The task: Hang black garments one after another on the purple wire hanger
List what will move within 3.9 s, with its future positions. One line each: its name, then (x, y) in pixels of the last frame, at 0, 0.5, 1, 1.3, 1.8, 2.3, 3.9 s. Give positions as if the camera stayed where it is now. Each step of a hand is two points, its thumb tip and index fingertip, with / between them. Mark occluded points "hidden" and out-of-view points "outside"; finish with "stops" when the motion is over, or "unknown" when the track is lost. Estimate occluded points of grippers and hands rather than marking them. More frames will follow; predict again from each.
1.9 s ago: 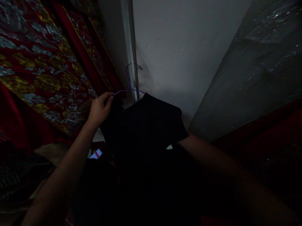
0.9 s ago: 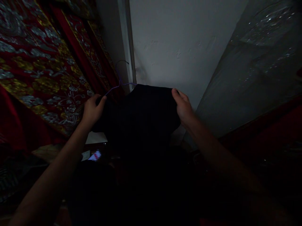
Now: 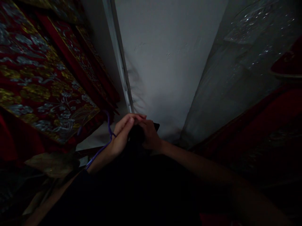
purple wire hanger: (111, 139) (139, 82) (130, 92) stops
black short-sleeved zip dress: (130, 179) (132, 148) (134, 158) (131, 152) (134, 152) (136, 151) (130, 162)
right hand: (134, 138)/(132, 121) (153, 113)/(159, 93) (150, 134)/(154, 124) (131, 148)/(133, 157) (136, 149)/(136, 158) (135, 134)/(134, 141) (128, 161)/(132, 169)

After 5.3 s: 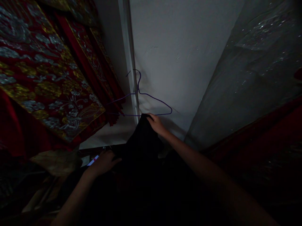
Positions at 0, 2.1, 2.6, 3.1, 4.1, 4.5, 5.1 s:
purple wire hanger: (138, 97) (140, 93) (125, 115) (102, 137) (133, 92) (132, 95) (132, 95)
black short-sleeved zip dress: (138, 163) (151, 154) (148, 174) (125, 179) (149, 153) (149, 155) (144, 153)
left hand: (121, 158)/(118, 161) (104, 110)/(106, 108) (126, 112)/(133, 111) (106, 139)/(107, 143) (138, 149)/(141, 140) (146, 156)/(146, 160) (148, 161)/(144, 155)
right hand: (147, 117)/(143, 118) (180, 103)/(175, 108) (169, 169)/(159, 156) (152, 131)/(150, 131) (178, 96)/(175, 101) (176, 134)/(175, 134) (147, 157)/(151, 163)

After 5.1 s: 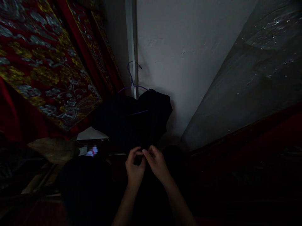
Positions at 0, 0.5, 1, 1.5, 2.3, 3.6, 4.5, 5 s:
black short-sleeved zip dress: (141, 146) (140, 147) (137, 145) (137, 146) (131, 144) (141, 155) (129, 159) (133, 156)
left hand: (144, 154)/(140, 148) (140, 158)/(140, 158) (136, 155)/(136, 157) (132, 114)/(134, 105) unknown
right hand: (143, 150)/(147, 156) (141, 154)/(143, 162) (138, 115)/(137, 120) (136, 107)/(135, 115) (133, 145)/(134, 152) (147, 108)/(146, 108) (147, 114)/(146, 117) (145, 114)/(149, 119)

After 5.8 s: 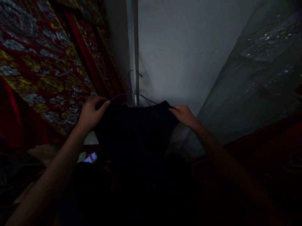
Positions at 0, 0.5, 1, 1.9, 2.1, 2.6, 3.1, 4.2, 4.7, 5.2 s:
purple wire hanger: (133, 94) (133, 94) (132, 92) (107, 126) (93, 135) (134, 103) (135, 92) (138, 96) stops
black short-sleeved zip dress: (136, 154) (145, 151) (142, 149) (115, 178) (109, 183) (136, 164) (141, 155) (143, 156) (136, 155) (137, 155)
left hand: (109, 102)/(108, 101) (116, 103)/(117, 101) (102, 109)/(104, 109) (107, 117)/(115, 117) (99, 137)/(110, 137) (84, 116)/(97, 117) (125, 140)/(122, 136) (131, 147)/(131, 149) (131, 152)/(131, 155) (139, 159)/(139, 155)

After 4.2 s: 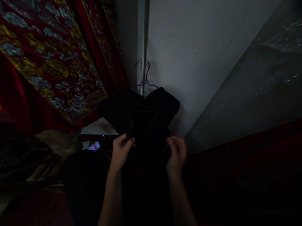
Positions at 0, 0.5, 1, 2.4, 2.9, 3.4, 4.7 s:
black short-sleeved zip dress: (147, 148) (140, 146) (141, 146) (142, 143) (142, 144) (134, 144) (144, 161)
left hand: (135, 138)/(135, 140) (136, 143)/(135, 146) (142, 149)/(143, 146) (142, 130)/(143, 128) (143, 97)/(143, 99) (100, 117)/(102, 119) (131, 150)/(133, 150)
right hand: (172, 137)/(172, 136) (142, 150)/(142, 155) (145, 150)/(147, 159) (149, 99)/(146, 105) (146, 102)/(144, 109) (139, 135)/(138, 141) (157, 120)/(156, 121)

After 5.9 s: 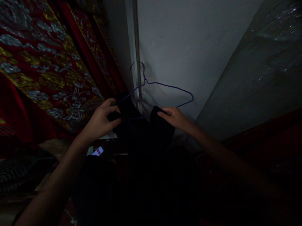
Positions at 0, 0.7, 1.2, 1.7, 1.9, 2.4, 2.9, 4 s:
purple wire hanger: (146, 88) (142, 83) (138, 85) (141, 86) (141, 86) (135, 84) (108, 132) (137, 90)
black short-sleeved zip dress: (147, 157) (154, 144) (154, 149) (148, 145) (147, 145) (155, 146) (129, 174) (150, 151)
left hand: (121, 118)/(121, 117) (128, 111)/(133, 98) (120, 101)/(122, 96) (108, 106)/(111, 101) (102, 107)/(105, 104) (111, 98)/(121, 100) (113, 134)/(115, 138) (141, 142)/(140, 143)
right hand: (157, 113)/(163, 119) (187, 92)/(187, 89) unknown

